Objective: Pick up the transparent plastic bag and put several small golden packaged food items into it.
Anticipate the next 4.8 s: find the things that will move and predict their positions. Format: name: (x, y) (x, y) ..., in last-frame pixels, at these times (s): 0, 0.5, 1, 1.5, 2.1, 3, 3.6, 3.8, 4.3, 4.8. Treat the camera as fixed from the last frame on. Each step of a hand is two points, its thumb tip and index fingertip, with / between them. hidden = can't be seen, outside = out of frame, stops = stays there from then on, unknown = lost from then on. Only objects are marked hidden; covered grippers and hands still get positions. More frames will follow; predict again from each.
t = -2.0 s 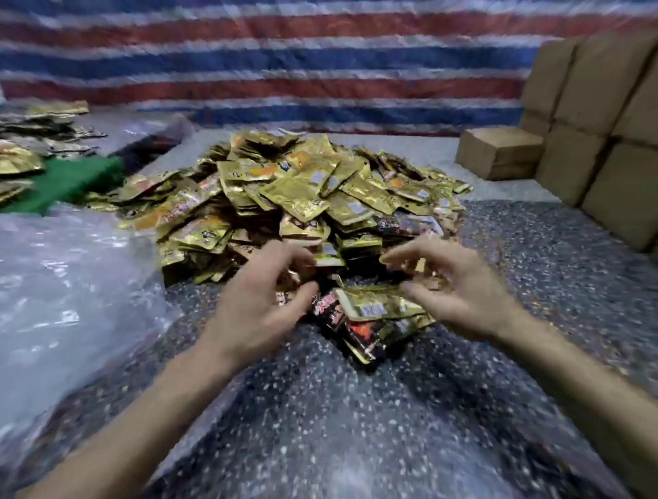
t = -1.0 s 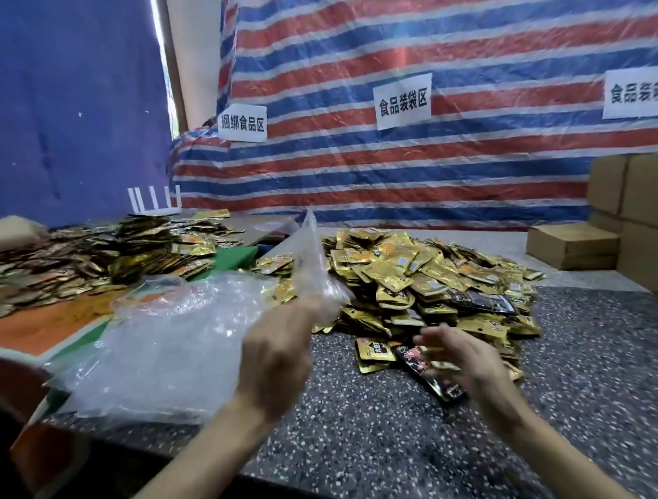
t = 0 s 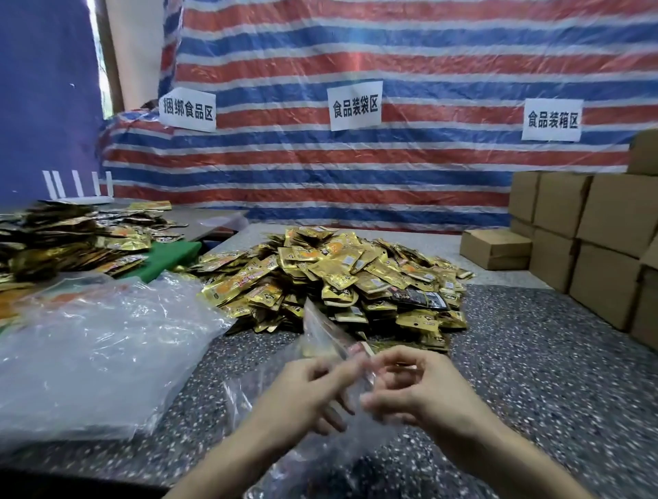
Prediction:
clear zip bag: (314, 401) (343, 381) (334, 346) (337, 357) (339, 377) (377, 354) (377, 358) (374, 355) (367, 351) (370, 350)
black and red snack packet: (372, 366) (376, 366) (380, 367) (406, 305) (383, 302) (361, 372) (356, 376) (351, 383) (340, 376) (346, 378)
small gold snack packet: (399, 365) (399, 365) (399, 365) (399, 365) (399, 365) hidden hidden hidden hidden (437, 224)
left hand: (366, 357)/(354, 392) (322, 357)/(316, 374) (314, 322)/(313, 278) (325, 337)/(329, 316) (338, 354)/(345, 304) (335, 298)/(359, 295) (314, 309)/(344, 301) (308, 308)/(339, 295) (308, 302)/(332, 288) (327, 295)/(344, 288)
right hand: (360, 419)/(366, 384) (412, 335)/(411, 350) (373, 387)/(362, 355) (440, 296)/(431, 307) (385, 304)/(394, 298) (415, 300)/(377, 273) (384, 389)/(382, 376) (383, 363)/(383, 357) (397, 322)/(406, 339) (467, 231)/(452, 222)

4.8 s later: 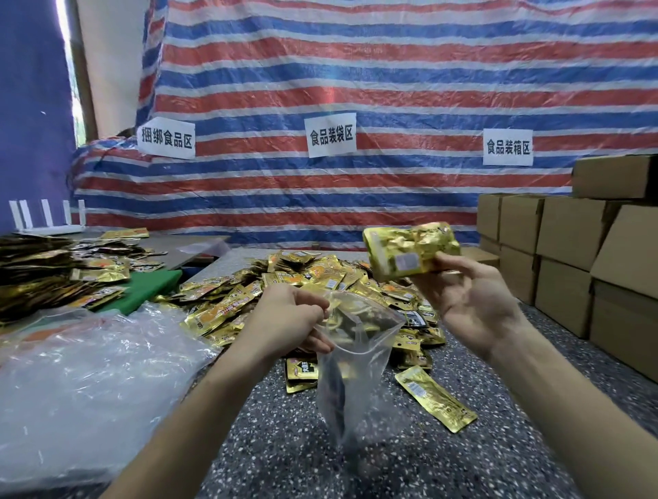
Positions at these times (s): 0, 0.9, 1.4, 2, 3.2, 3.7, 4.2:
clear zip bag: (356, 370) (372, 390) (358, 369) (349, 366) hidden (370, 386) (453, 381)
black and red snack packet: (335, 399) (331, 408) (324, 405) (328, 412) (318, 420) (334, 419) (349, 414)
small gold snack packet: (411, 250) (366, 397) (371, 400) (376, 426) (370, 425) (379, 425) (389, 426)
left hand: (314, 321)/(329, 312) (287, 328)/(318, 323) (296, 297)/(294, 285) (301, 305)/(304, 309) (305, 311)/(307, 315) (299, 306)/(302, 311) (302, 302)/(304, 306)
right hand: (436, 258)/(423, 249) (388, 330)/(392, 328) (406, 304)/(401, 297) (396, 301)/(389, 279) (321, 313)/(328, 318) (375, 311)/(380, 317) (412, 311)/(422, 318)

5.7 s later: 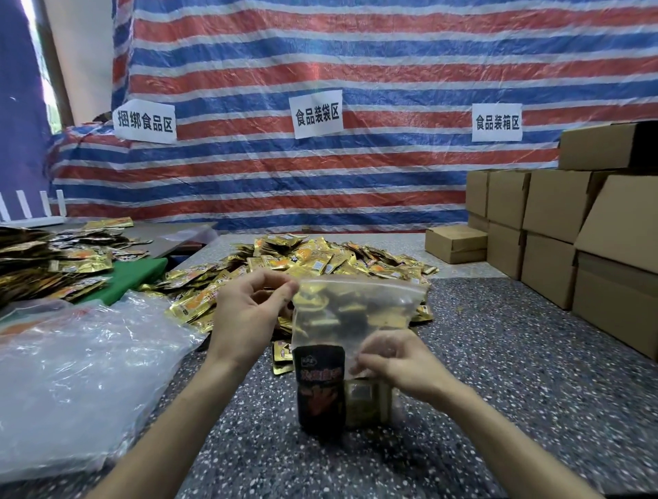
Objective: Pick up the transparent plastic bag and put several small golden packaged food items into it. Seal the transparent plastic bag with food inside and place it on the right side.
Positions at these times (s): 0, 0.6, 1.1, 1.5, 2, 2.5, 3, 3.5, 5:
clear zip bag: (352, 350) (545, 348) (536, 344) stops
clear zip bag: hidden hidden hidden (123, 302) (308, 337) (324, 354) (326, 365) (296, 367) (332, 393)
black and red snack packet: (320, 389) (522, 327) stops
small gold snack packet: (367, 401) (479, 324) stops
left hand: (293, 285)/(298, 285) (331, 320)/(336, 318) (138, 368)/(130, 362) (102, 324)/(115, 333) (304, 358)/(318, 335) (308, 354)/(322, 339) (302, 318)/(301, 337) (290, 319)/(292, 332) (351, 359)/(324, 302)
right hand: (358, 359)/(357, 365) (465, 338)/(473, 345) (363, 335)/(360, 336) (344, 333)/(338, 335) (338, 327)/(337, 333) (350, 355)/(359, 365) (372, 333)/(386, 348) (386, 332)/(384, 319) (400, 275)/(395, 276)

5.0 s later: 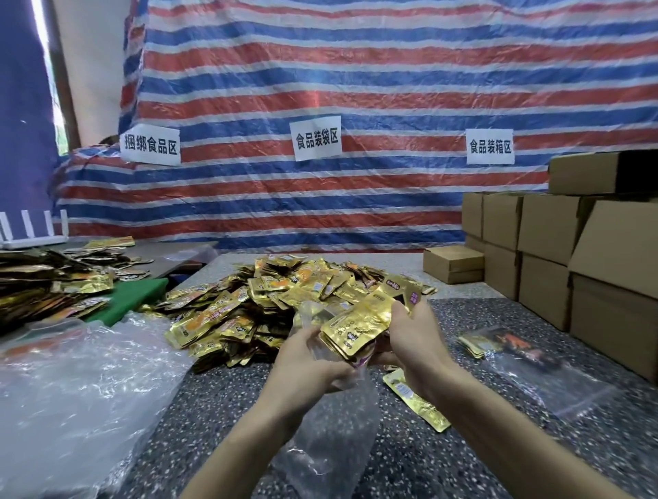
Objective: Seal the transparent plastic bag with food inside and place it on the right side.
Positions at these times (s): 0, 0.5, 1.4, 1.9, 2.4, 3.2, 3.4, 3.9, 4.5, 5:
clear zip bag: (331, 417) (328, 393) (328, 365) (336, 368) (344, 370) (320, 392) (314, 398) (316, 390) (332, 379) (334, 380)
bunch of gold snack packets: (368, 319) (325, 424) (328, 392) (332, 398) (336, 403) (315, 419) (310, 430) (308, 426) (326, 390) (326, 392)
gold and orange snack packet: hidden hidden hidden (428, 312) (378, 261) (319, 400) (311, 421) (307, 423) (327, 431) (326, 437)
left hand: (350, 382)/(323, 325) (309, 329)/(325, 322) (293, 318)/(320, 311) (322, 329)/(319, 326) (323, 335)/(334, 317) (317, 326)/(311, 300) (309, 342)/(305, 321) (266, 296)/(277, 303) (282, 317)/(296, 314) (279, 305)/(283, 303)
right hand: (397, 299)/(392, 299) (348, 331)/(352, 316) (385, 344)/(373, 343) (422, 317)/(434, 301) (400, 247)/(414, 235) (322, 333)/(333, 335) (343, 358)/(352, 363) (360, 346)/(364, 349) (390, 324)/(387, 325) (399, 315)/(402, 317)

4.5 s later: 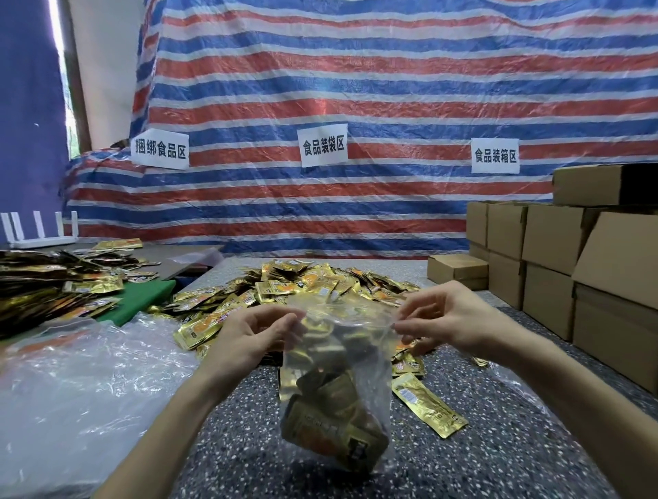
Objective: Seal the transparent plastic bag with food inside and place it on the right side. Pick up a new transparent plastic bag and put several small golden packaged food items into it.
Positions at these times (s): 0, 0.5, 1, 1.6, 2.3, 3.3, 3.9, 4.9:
clear zip bag: (339, 383) (341, 382) (358, 382) (359, 393) (358, 388) (345, 387) (372, 365) (539, 373)
bunch of gold snack packets: (334, 393) (333, 396) (351, 392) (348, 396) (349, 397) (360, 393) (376, 365) hidden
gold and orange snack packet: (334, 434) (333, 439) (353, 438) (352, 441) (352, 439) (347, 442) (376, 420) (506, 361)
left hand: (292, 320)/(305, 318) (289, 309)/(293, 307) (304, 318)/(304, 324) (309, 323)/(311, 322) (306, 318)/(303, 322) (308, 311)/(307, 311) (352, 322)/(352, 306) (271, 357)/(274, 350)
right hand: (398, 329)/(394, 331) (406, 321)/(410, 323) (389, 311)/(396, 302) (307, 317)/(313, 321) (345, 316)/(347, 319) (414, 323)/(429, 329) (409, 359)/(409, 371) (349, 370)/(352, 369)

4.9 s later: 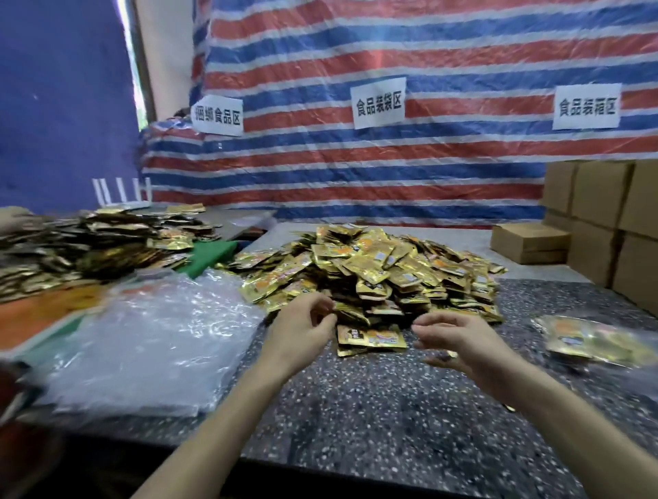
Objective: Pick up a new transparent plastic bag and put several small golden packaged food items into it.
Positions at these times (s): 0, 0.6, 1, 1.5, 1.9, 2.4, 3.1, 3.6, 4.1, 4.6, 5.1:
clear zip bag: hidden hidden (264, 267) (372, 326) (391, 343) (405, 374) (350, 351) (356, 342) (360, 351) (380, 360) (412, 342)
black and gold snack packets: hidden hidden hidden hidden hidden hidden hidden hidden (436, 262) (431, 296) (407, 346)
left hand: (333, 313)/(335, 307) (223, 327)/(206, 346) (268, 283)/(266, 301) (364, 359)/(392, 364) (373, 372)/(400, 381) (409, 337)/(411, 357) (323, 328)/(327, 330) (335, 322)/(340, 315) (347, 311)/(351, 313) (374, 286)/(373, 298) (391, 273)/(387, 284)
right hand: (412, 332)/(414, 331) (407, 338)/(413, 336) (404, 331)/(401, 333) (428, 294)/(421, 323) (440, 353)/(445, 361) (414, 326)/(431, 347) (419, 292)/(418, 279) (399, 275)/(404, 265) (462, 239)/(463, 270) (451, 247)/(465, 275) (418, 256)/(429, 284)

